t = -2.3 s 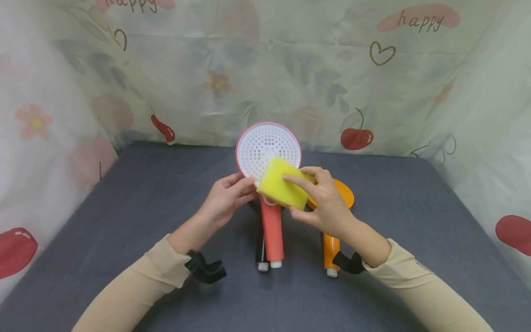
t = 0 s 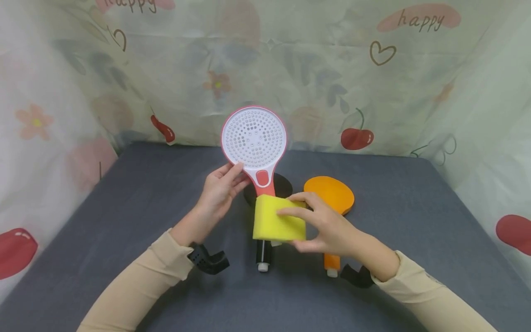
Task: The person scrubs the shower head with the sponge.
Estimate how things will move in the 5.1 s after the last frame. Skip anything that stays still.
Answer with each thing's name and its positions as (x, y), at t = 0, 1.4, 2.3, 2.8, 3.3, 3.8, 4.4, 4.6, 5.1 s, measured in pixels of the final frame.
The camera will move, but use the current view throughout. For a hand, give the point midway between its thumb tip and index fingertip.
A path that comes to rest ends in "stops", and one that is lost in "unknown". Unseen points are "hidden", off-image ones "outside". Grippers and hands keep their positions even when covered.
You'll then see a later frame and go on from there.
coral red shower head: (261, 166) (257, 163) (265, 168) (250, 176) (255, 169) (264, 165) (262, 171) stops
yellow sponge: (278, 219) (283, 215) (284, 199) (281, 197) (278, 199) (282, 185) (274, 228) (274, 244) (276, 213)
left hand: (245, 163) (244, 162) (258, 164) (267, 171) (261, 168) (258, 167) (253, 161) (250, 159) (248, 163)
right hand: (285, 226) (291, 220) (291, 207) (287, 206) (284, 207) (288, 195) (280, 234) (281, 247) (283, 219)

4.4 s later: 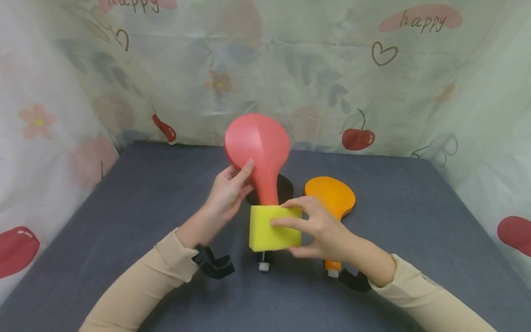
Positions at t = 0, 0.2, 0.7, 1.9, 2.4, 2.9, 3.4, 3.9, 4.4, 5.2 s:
coral red shower head: (263, 171) (261, 169) (263, 169) (260, 166) (262, 165) (265, 169) (256, 155) (247, 145) (242, 144) (234, 145)
yellow sponge: (275, 228) (275, 243) (277, 213) (283, 223) (282, 210) (290, 182) (288, 204) (288, 212) (293, 205) (276, 221)
left hand: (254, 160) (251, 159) (249, 163) (245, 159) (248, 160) (250, 162) (239, 153) (232, 144) (223, 144) (218, 143)
right hand: (281, 234) (282, 247) (284, 218) (292, 229) (290, 217) (293, 192) (289, 203) (287, 209) (295, 205) (282, 228)

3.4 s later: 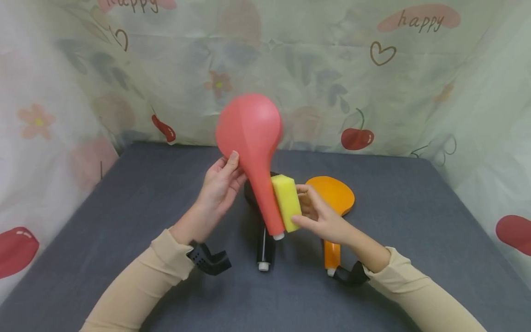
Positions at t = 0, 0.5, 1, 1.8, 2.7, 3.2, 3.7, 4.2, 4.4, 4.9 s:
coral red shower head: (255, 155) (245, 143) (239, 143) (232, 144) (228, 143) (232, 140) (222, 136) (221, 140) (224, 145) (237, 168)
yellow sponge: (287, 203) (287, 211) (292, 204) (276, 220) (297, 194) (282, 215) (295, 204) (302, 195) (306, 187) (323, 178)
left hand: (239, 153) (231, 144) (223, 144) (217, 143) (215, 142) (216, 140) (208, 142) (207, 145) (213, 148) (226, 164)
right hand: (288, 202) (286, 209) (294, 204) (281, 227) (300, 195) (285, 205) (297, 199) (305, 192) (308, 187) (326, 179)

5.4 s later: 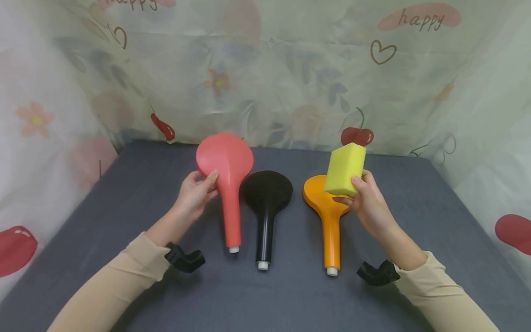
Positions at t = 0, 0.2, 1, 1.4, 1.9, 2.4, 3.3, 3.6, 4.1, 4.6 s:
coral red shower head: (227, 180) (225, 186) (218, 199) (218, 205) (213, 206) stops
yellow sponge: (345, 170) (351, 169) (360, 170) (364, 170) (365, 169) (365, 169) (362, 169) (360, 169) stops
left hand: (216, 172) (211, 177) (206, 188) (208, 193) (202, 193) (202, 199) (246, 199) (258, 212) (266, 220) (265, 218)
right hand: (347, 172) (353, 172) (360, 172) (365, 172) (365, 171) (365, 171) (362, 170) (361, 171) stops

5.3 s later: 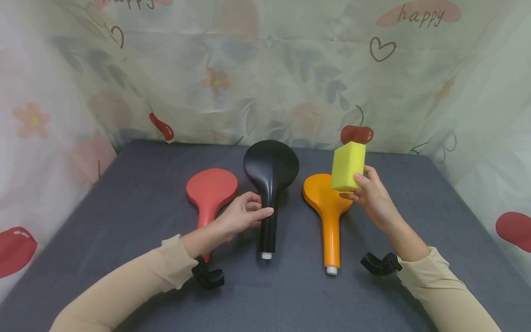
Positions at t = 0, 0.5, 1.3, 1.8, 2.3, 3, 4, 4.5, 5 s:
yellow sponge: (348, 167) (315, 167) (308, 160) (293, 173) (307, 158) (288, 178) (299, 158) (317, 142) (302, 151)
black shower head: (270, 186) (277, 184) (277, 185) (274, 188) (276, 185) (273, 196) (280, 188) stops
left hand: (268, 205) (274, 211) (276, 214) (276, 213) (274, 215) (273, 214) (275, 219) stops
right hand: (349, 169) (320, 172) (311, 170) (298, 183) (310, 167) (294, 184) (305, 165) (318, 148) (308, 158)

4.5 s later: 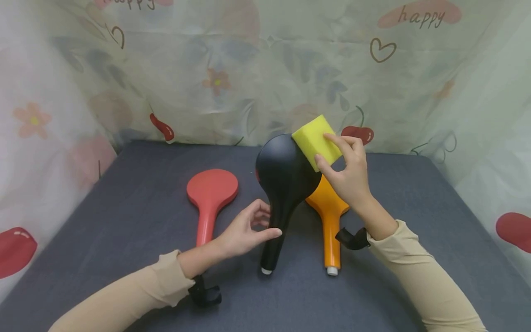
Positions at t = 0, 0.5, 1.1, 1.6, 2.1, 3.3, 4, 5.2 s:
yellow sponge: (317, 143) (303, 152) (313, 142) (312, 136) (293, 150) (291, 166) (313, 162) (311, 169)
left hand: (277, 222) (276, 221) (278, 224) (279, 225) (278, 224) (276, 219) (272, 215) (273, 210)
right hand: (318, 149) (308, 159) (316, 149) (313, 145) (295, 158) (293, 175) (314, 171) (313, 182)

